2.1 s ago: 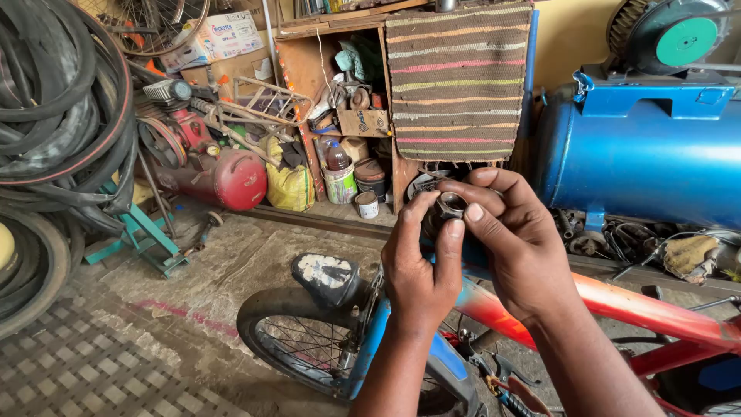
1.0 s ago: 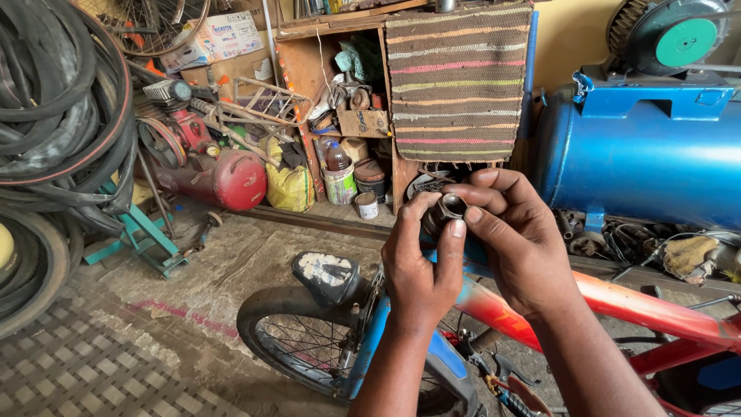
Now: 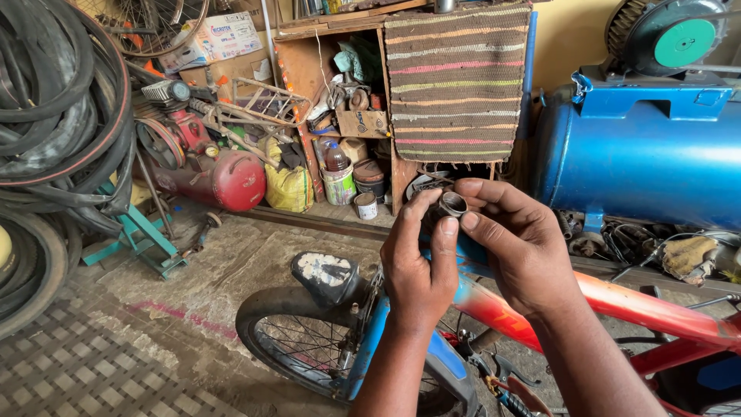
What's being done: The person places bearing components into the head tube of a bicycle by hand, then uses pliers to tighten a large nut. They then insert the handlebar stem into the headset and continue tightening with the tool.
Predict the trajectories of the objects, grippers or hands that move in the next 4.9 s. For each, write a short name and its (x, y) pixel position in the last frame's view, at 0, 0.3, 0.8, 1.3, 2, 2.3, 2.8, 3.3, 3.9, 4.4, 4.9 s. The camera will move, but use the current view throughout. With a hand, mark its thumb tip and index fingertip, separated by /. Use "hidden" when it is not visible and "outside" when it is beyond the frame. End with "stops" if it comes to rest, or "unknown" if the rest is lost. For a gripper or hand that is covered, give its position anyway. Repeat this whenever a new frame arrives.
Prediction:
left hand: (449, 218)/(437, 191) (448, 219)/(438, 192) (440, 216)/(437, 191) (442, 215)/(438, 192) (460, 221)/(427, 186) (431, 212)/(427, 191) (438, 201)/(420, 177) (432, 201)/(425, 185) (455, 202)/(422, 177) (435, 200)/(419, 191) (464, 211)/(434, 191)
right hand: (471, 218)/(465, 187) (470, 219)/(466, 192) (466, 220)/(471, 199) (466, 220)/(473, 203) (488, 204)/(481, 171) (494, 205)/(479, 174) (491, 190)/(477, 167) (498, 185)/(483, 165) (488, 199)/(469, 175) (502, 183)/(486, 164) (495, 192)/(471, 166)

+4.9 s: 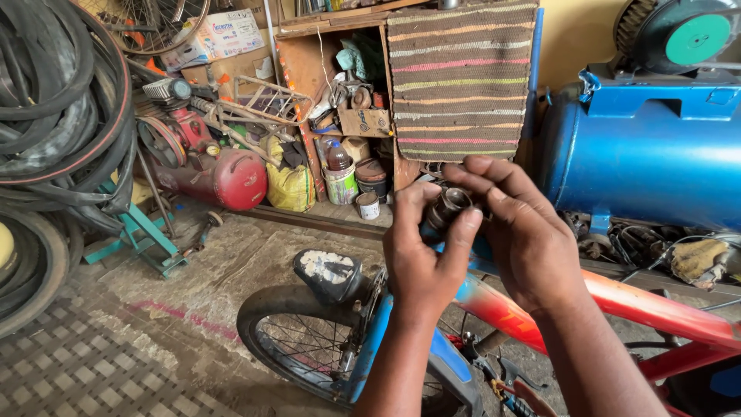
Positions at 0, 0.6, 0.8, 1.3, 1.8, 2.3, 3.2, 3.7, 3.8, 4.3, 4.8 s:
left hand: (469, 214)/(438, 193) (431, 198)/(424, 188) (460, 211)/(432, 191) (437, 198)/(430, 185) (453, 209)/(433, 186) (449, 205)/(433, 185) (443, 208)/(446, 193) (452, 210)/(434, 188) (461, 214)/(440, 195) (452, 213)/(438, 194) (442, 214)/(426, 197)
right hand: (501, 195)/(476, 168) (508, 184)/(481, 160) (497, 198)/(469, 164) (510, 184)/(489, 167) (498, 194)/(481, 167) (501, 197)/(484, 165) (505, 194)/(494, 170) (502, 193)/(497, 174) (501, 207)/(488, 173) (495, 212)/(481, 176) (496, 210)/(484, 184)

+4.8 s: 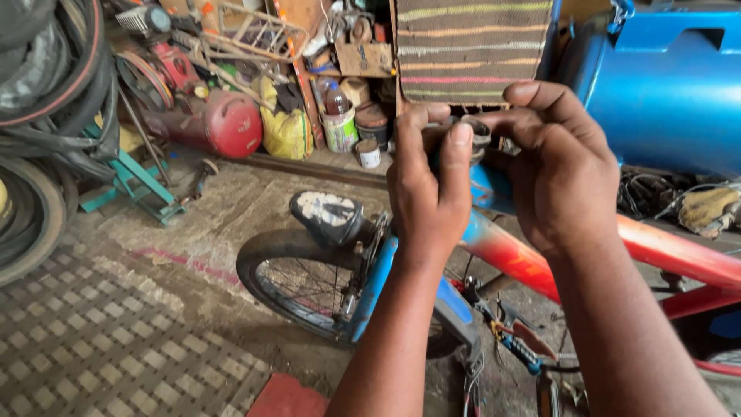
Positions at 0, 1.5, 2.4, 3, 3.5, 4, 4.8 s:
left hand: (462, 132)/(443, 114) (460, 131)/(458, 121) (441, 124)/(455, 113) (440, 131)/(449, 114) (444, 134)/(453, 117) (439, 138)/(451, 117) (499, 131)/(466, 104)
right hand: (528, 127)/(515, 94) (507, 130)/(514, 81) (481, 145)/(478, 108) (504, 141)/(508, 81) (489, 144)/(516, 91) (493, 146)/(518, 93) (524, 226)/(545, 209)

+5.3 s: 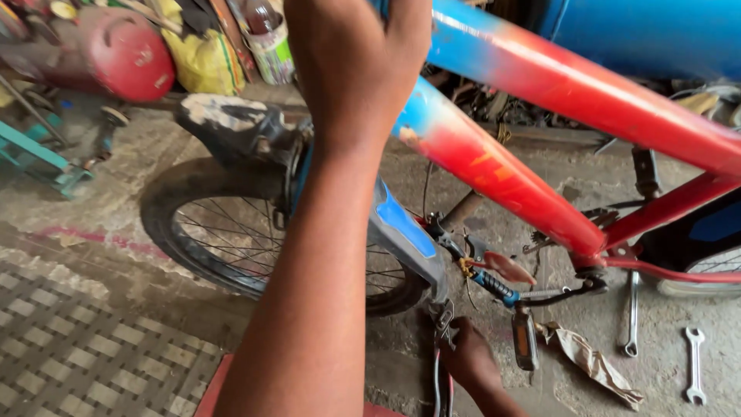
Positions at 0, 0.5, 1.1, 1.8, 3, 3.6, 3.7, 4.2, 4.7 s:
red-handled slip-joint pliers: (443, 351) (443, 335) (471, 319) hidden hidden hidden hidden hidden hidden
left hand: outside outside/(392, 19) outside outside outside outside outside outside outside
right hand: (437, 338)/(456, 322) (437, 356)/(457, 350) (474, 341)/(473, 332) (720, 237)/(717, 235) outside (552, 88)/(526, 69) (559, 73)/(525, 72) (491, 79)/(430, 66) outside

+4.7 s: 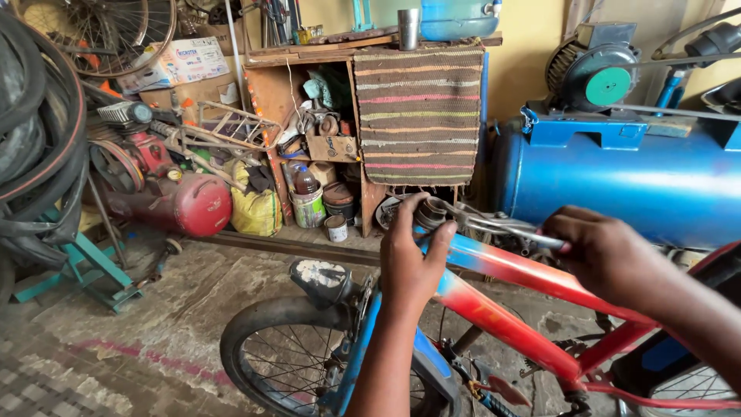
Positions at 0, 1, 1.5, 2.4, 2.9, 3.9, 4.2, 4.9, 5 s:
red-handled slip-joint pliers: (504, 228) (484, 227) (490, 236) (478, 238) (478, 227) (491, 258) (478, 258) (365, 213) (361, 206)
left hand: (451, 224)/(426, 193) (444, 230)/(420, 197) (444, 239)/(424, 206) (441, 232)/(422, 204) (440, 229)/(415, 200) (477, 249)/(485, 232) (462, 266)/(472, 235) (444, 231)/(400, 218) (445, 229)/(405, 217)
right hand: (554, 254)/(540, 233) (507, 259)/(509, 222) (518, 266)/(527, 236) (510, 288)/(539, 272) (498, 255)/(500, 224) (632, 309)/(600, 264) (573, 391)/(559, 378) (221, 238)/(237, 212) (217, 218)/(240, 193)

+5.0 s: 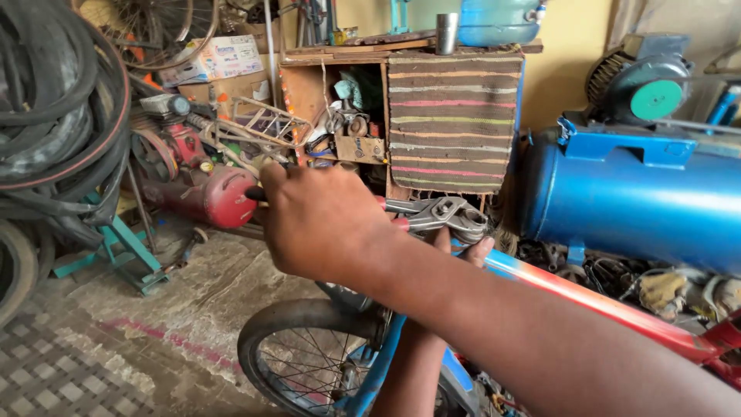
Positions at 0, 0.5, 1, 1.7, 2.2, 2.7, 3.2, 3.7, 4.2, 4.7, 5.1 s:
metal headset nut: (471, 220) (470, 213) (482, 221) (484, 223) (496, 219) (480, 222) (485, 216) (483, 217) (463, 214) (478, 205) (488, 213)
red-handled slip-joint pliers: (409, 215) (433, 213) (482, 262) (424, 213) (491, 258) (416, 213) (447, 226) (455, 241) (403, 203) (457, 230) (480, 250)
left hand: (489, 244)/(444, 227) (483, 245)/(456, 254) (465, 225)/(478, 229) (495, 245)/(468, 229) (499, 249)/(475, 235) (492, 244)/(467, 228) (472, 248)/(439, 234) (482, 248)/(450, 236) (481, 231)/(460, 212) (460, 241)/(416, 235) (481, 238)/(448, 232)
right hand: (265, 219)/(288, 195) (309, 296)/(299, 224) (500, 413)/(474, 391) (263, 210)/(273, 160) outside/(454, 403) (272, 203)/(283, 185) (322, 351)/(323, 286) (371, 365)/(366, 342) (260, 192)/(272, 167) (429, 375)/(372, 358) outside/(463, 406)

